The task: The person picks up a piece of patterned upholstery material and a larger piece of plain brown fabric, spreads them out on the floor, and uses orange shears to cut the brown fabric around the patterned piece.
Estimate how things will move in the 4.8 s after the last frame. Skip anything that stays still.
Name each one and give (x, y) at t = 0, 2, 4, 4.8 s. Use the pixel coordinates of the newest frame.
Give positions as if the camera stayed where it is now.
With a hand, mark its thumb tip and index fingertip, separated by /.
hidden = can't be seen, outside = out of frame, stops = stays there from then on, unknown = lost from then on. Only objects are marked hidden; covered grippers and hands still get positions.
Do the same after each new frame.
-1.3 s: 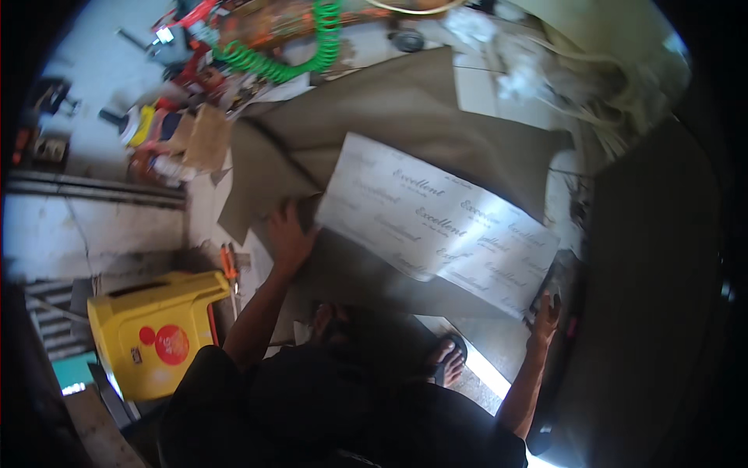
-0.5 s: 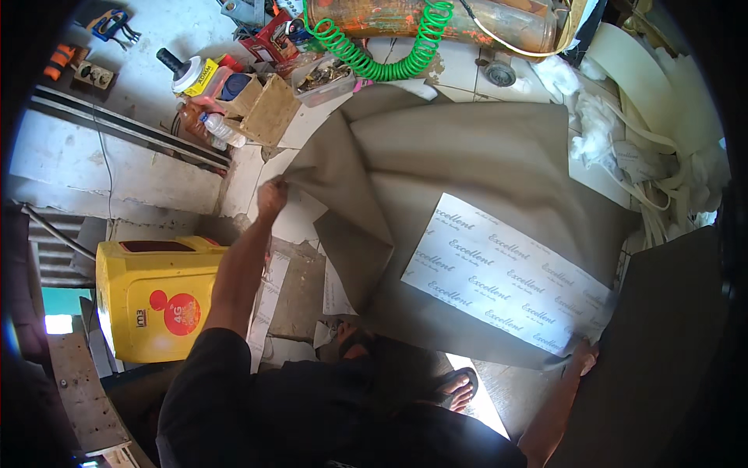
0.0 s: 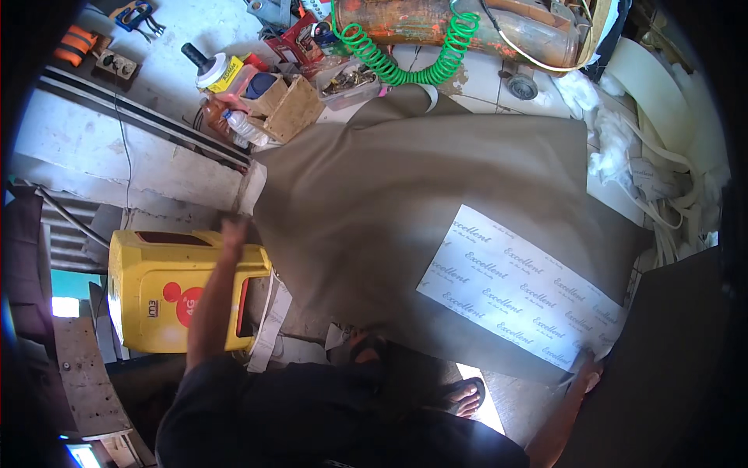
large brown fabric sheet: (438, 205) (456, 202) hidden (535, 264)
white patterned upholstery rectangle: (522, 290) (491, 294) hidden (597, 372)
left hand: (243, 215)/(234, 218) (287, 115)/(292, 115) unknown
right hand: (591, 353)/(600, 354) (531, 337)/(542, 356) unknown

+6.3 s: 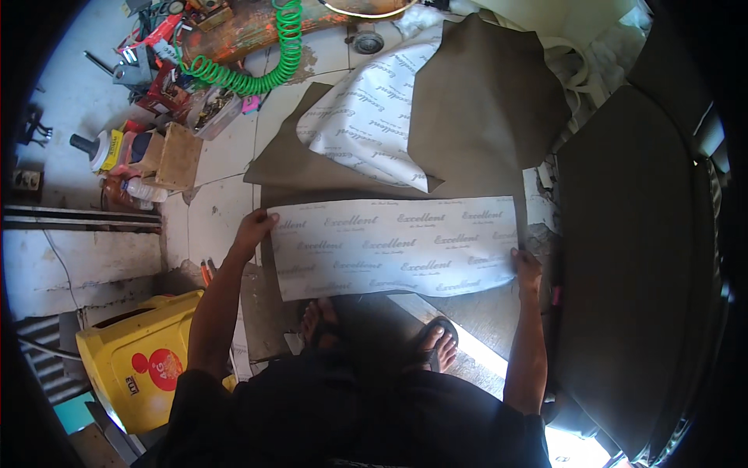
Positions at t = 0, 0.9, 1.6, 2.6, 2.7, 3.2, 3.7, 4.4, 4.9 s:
white patterned upholstery rectangle: (395, 247) (378, 245) (383, 246) (370, 238) stops
left hand: (281, 222)/(281, 223) (271, 241)/(266, 241) (275, 238)/(264, 242) (361, 219)/(359, 221) (426, 235)/(424, 235) (488, 342)/(486, 341) (468, 364)/(468, 361) (322, 227)/(324, 221) (238, 207)/(235, 201)
right hand: (517, 252)/(524, 250) (496, 245)/(504, 243) (492, 247)/(502, 247) (549, 404)/(554, 398) (565, 454)/(572, 449) unknown

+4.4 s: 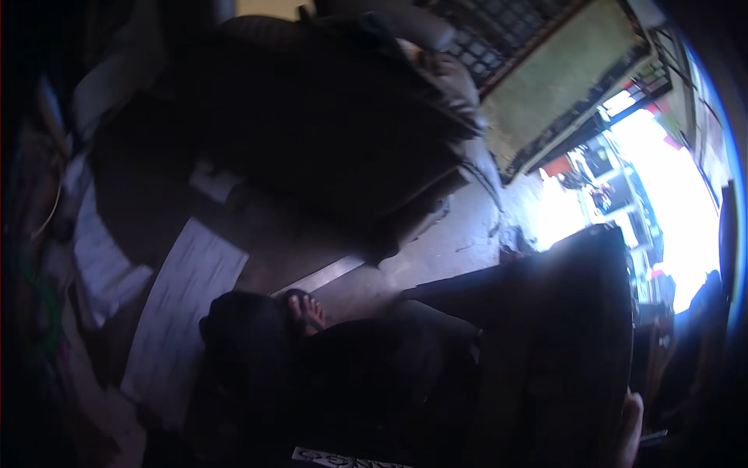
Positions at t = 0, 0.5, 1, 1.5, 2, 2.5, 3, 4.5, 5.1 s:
orange-handled shears: hidden hidden (346, 299) (278, 290) (273, 289) (274, 296) (272, 296) (234, 277) (224, 267)
left hand: (174, 362)/(171, 358) (138, 418)/(133, 418) (156, 311)/(151, 302) (250, 297)/(238, 284) (246, 295)/(240, 280) (245, 300)/(241, 283) (243, 296)/(239, 282) (222, 298)/(220, 286) (218, 300)/(218, 289)
right hand: (611, 333)/(613, 332) (510, 327)/(516, 315) (351, 299)/(350, 286) (275, 296)/(282, 296) (267, 292)/(280, 300) (265, 296)/(279, 302) (263, 299)/(279, 302) (227, 279)/(244, 278) (216, 268)/(232, 274)

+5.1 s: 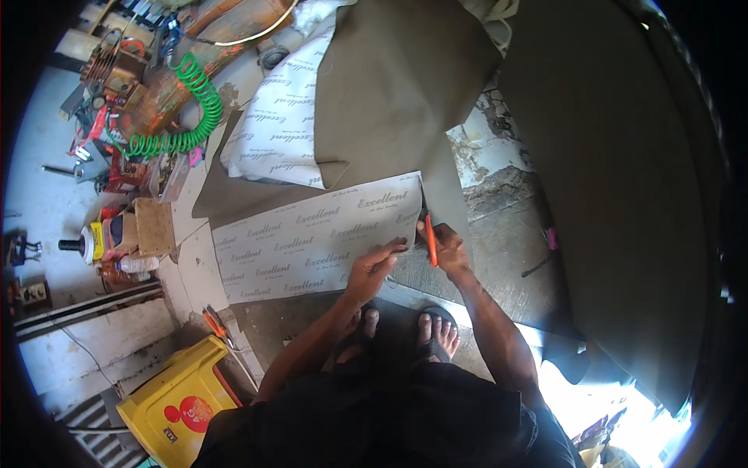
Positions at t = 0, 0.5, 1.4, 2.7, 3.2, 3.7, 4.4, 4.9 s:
orange-handled shears: (428, 228) (431, 218) (462, 169) (434, 167) (421, 169) (408, 171) (379, 177) (360, 181)
left hand: (394, 260)/(403, 248) (401, 265)/(410, 254) (420, 282)/(428, 264) (425, 285)/(434, 262) (357, 246)/(350, 220) (360, 248)/(354, 220) (311, 251)/(292, 226) (309, 256)/(285, 232)
right hand: (420, 224)/(429, 237) (422, 211)/(430, 230) (454, 181)/(468, 174) (431, 181)/(441, 173) (415, 183)/(425, 174) (400, 186)/(411, 177) (372, 190)/(382, 180) (357, 192)/(366, 184)

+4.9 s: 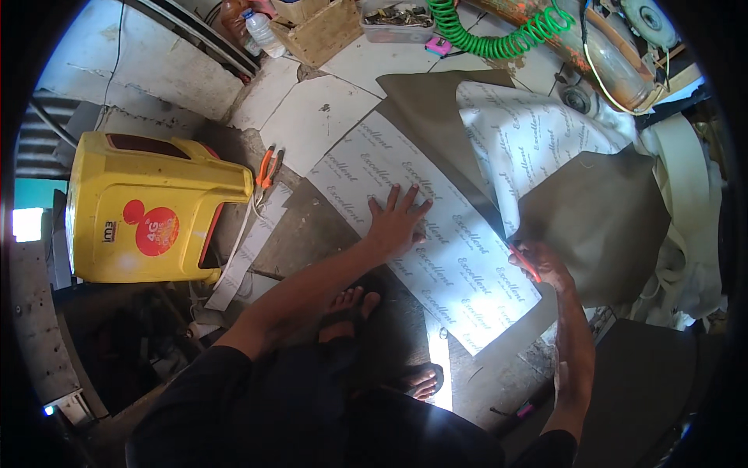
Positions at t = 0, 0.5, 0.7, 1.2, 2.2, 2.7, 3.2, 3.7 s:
orange-handled shears: (519, 256) (509, 243) (502, 236) (492, 222) (459, 188) (444, 173) (432, 159) (407, 144)
left hand: (422, 240)/(431, 202) (419, 238)/(429, 202) (418, 238)/(428, 202) (415, 238)/(427, 203) (404, 223)/(408, 182) (395, 218)/(399, 176) unknown
right hand: (510, 260)/(517, 260) (501, 245)/(507, 249) (495, 239)/(501, 245) (480, 221)/(492, 234) (450, 192)/(473, 209) (432, 173)/(457, 191) (416, 158)/(444, 177) (392, 141)/(417, 156)

